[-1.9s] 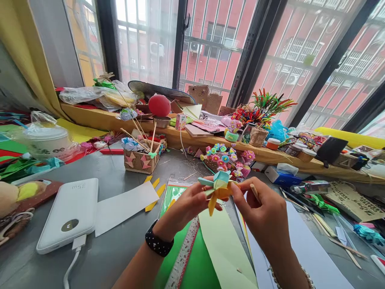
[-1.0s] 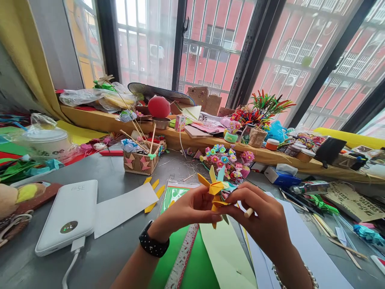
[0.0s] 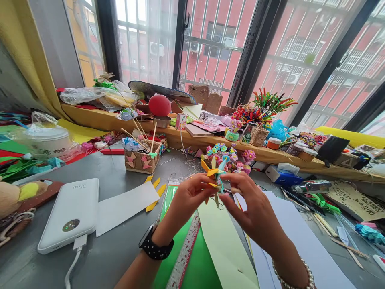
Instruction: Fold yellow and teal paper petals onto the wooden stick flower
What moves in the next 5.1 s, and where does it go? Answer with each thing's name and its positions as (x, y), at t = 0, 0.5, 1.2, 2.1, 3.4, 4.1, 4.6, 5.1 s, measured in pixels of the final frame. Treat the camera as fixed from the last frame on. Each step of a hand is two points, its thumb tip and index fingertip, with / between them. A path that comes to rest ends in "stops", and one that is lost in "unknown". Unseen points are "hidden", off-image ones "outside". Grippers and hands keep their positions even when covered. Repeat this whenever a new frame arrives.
yellow and teal paper flower: (215, 177) (211, 178) (218, 190) (218, 187) (214, 188) stops
thin wooden stick: (236, 191) (246, 172) (257, 200) (257, 197) (254, 201) (256, 198) (255, 199) (249, 199)
left hand: (217, 189)/(215, 187) (210, 180)/(208, 179) (223, 196)/(220, 195) (215, 189)/(213, 183) (214, 189)/(214, 191) (213, 190)/(218, 188) (212, 188)/(216, 188) (216, 192)/(220, 192)
right hand: (224, 194)/(221, 182) (245, 180)/(235, 168) (227, 194)/(221, 194) (226, 190)/(221, 191) (220, 192)/(217, 192) (223, 191)/(221, 194) (223, 191)/(220, 193) (221, 190)/(223, 196)

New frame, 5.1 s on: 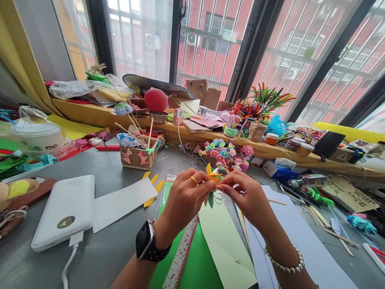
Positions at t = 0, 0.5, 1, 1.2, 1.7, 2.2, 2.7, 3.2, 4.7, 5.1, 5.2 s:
thin wooden stick: (247, 193) (248, 195) (251, 196) (252, 196) (249, 191) (250, 189) (246, 190) (244, 196) (239, 187) stops
left hand: (214, 187)/(218, 187) (214, 188)/(218, 187) (213, 186)/(216, 186) (214, 187)/(217, 185) (201, 166)/(206, 173) (209, 174)/(215, 165) (208, 176)/(217, 166) (209, 177)/(218, 180) stops
right hand: (219, 184)/(221, 191) (219, 186)/(218, 190) (218, 186)/(218, 192) (219, 185)/(219, 191) (223, 184)/(221, 187) (219, 189)/(217, 190) (221, 188)/(218, 188) (222, 184)/(219, 186) (226, 187)/(222, 186) stops

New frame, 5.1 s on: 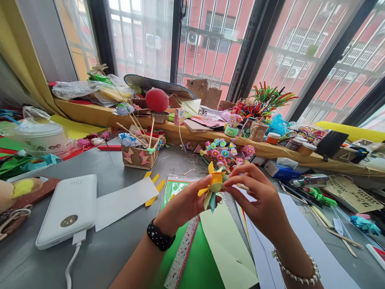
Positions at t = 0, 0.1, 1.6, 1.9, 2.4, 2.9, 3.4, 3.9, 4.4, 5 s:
yellow and teal paper flower: (215, 184) (215, 184) (212, 181) (214, 183) (217, 181) (214, 188) (215, 192) (215, 193) (213, 189) (214, 185)
thin wooden stick: (241, 188) (241, 189) (246, 192) (249, 190) (253, 189) (246, 193) (244, 198) (239, 196) (238, 197) (235, 193)
left hand: (212, 177)/(219, 179) (212, 177)/(220, 180) (214, 178)/(221, 174) (215, 177)/(220, 175) (217, 185)/(220, 185) (215, 184)/(217, 189) (218, 187)/(220, 191) (217, 188)/(218, 190) (214, 187)/(214, 191) (215, 186)/(216, 188)
right hand: (229, 187)/(225, 187) (230, 187)/(224, 185) (222, 187)/(221, 186) (226, 184)/(224, 186) (225, 182)/(222, 185) (220, 185)/(218, 188) (220, 184)/(219, 190) (220, 189)/(215, 189) (217, 188)/(215, 190) (217, 187)/(216, 187)

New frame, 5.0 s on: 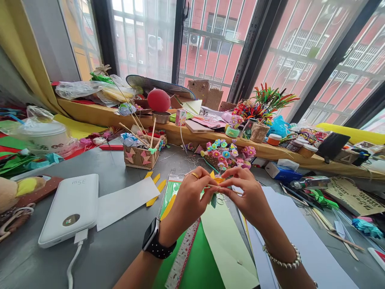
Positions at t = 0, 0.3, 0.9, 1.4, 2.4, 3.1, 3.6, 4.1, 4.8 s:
thin wooden stick: (237, 194) (240, 188) (240, 190) (239, 190) (235, 191) (257, 200) (244, 188) (240, 188) (241, 188)
left hand: (217, 187)/(218, 189) (206, 171)/(210, 172) (218, 188)/(220, 176) (219, 193)/(222, 176) (216, 191)/(220, 174) (217, 189)/(218, 168) (218, 199)/(221, 173) (219, 198)/(218, 179) (220, 198)/(220, 177)
right hand: (218, 188)/(218, 188) (225, 183)/(222, 184) (224, 187)/(222, 190) (226, 190)/(224, 195) (226, 189)/(222, 191) (237, 184)/(235, 180) (224, 190)/(225, 192) (224, 187)/(221, 188) (225, 187)/(223, 190)

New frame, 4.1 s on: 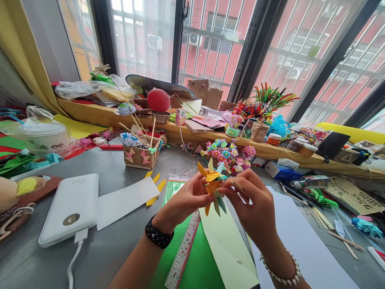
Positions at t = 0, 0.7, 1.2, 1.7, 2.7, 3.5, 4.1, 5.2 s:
thin wooden stick: (239, 187) (240, 188) (241, 187) (244, 186) (241, 199) (239, 193) stops
left hand: (218, 198)/(218, 178) (219, 197)/(219, 176) (219, 197)/(219, 178) (216, 196)/(217, 176) (215, 204)/(215, 174) (218, 207)/(219, 178) stops
right hand: (223, 187)/(220, 187) (224, 187)/(222, 190) (226, 186)/(222, 188) (221, 190)/(223, 188) (217, 199)/(216, 196) (214, 210)/(213, 196) (216, 204)/(213, 200) (215, 197)/(214, 200)

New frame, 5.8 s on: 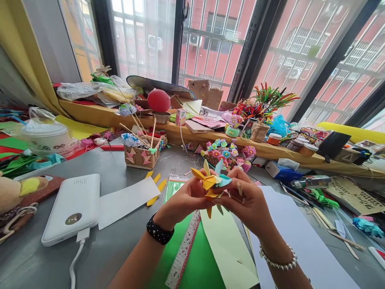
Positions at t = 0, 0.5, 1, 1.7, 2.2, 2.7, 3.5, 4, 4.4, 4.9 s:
yellow and teal paper flower: (212, 184) (212, 181) (205, 173) (217, 190) (216, 185) (215, 185) (215, 199) (213, 201) (213, 202) (216, 212)
left hand: (217, 203)/(217, 178) (216, 196)/(216, 175) (206, 176)/(210, 171) (221, 186)/(218, 181) (217, 184)/(216, 183) (218, 185)/(217, 184) (215, 191)/(214, 191) (215, 193)/(215, 191) (215, 195)/(216, 192) (220, 203)/(219, 199)
right hand: (213, 200)/(214, 195) (216, 191)/(214, 185) (218, 201)/(215, 187) (225, 180)/(224, 186) (224, 181)/(224, 187) (223, 182)/(222, 190) (227, 189)/(224, 191) (222, 190)/(222, 190) (222, 190)/(222, 189) (222, 199)/(224, 199)

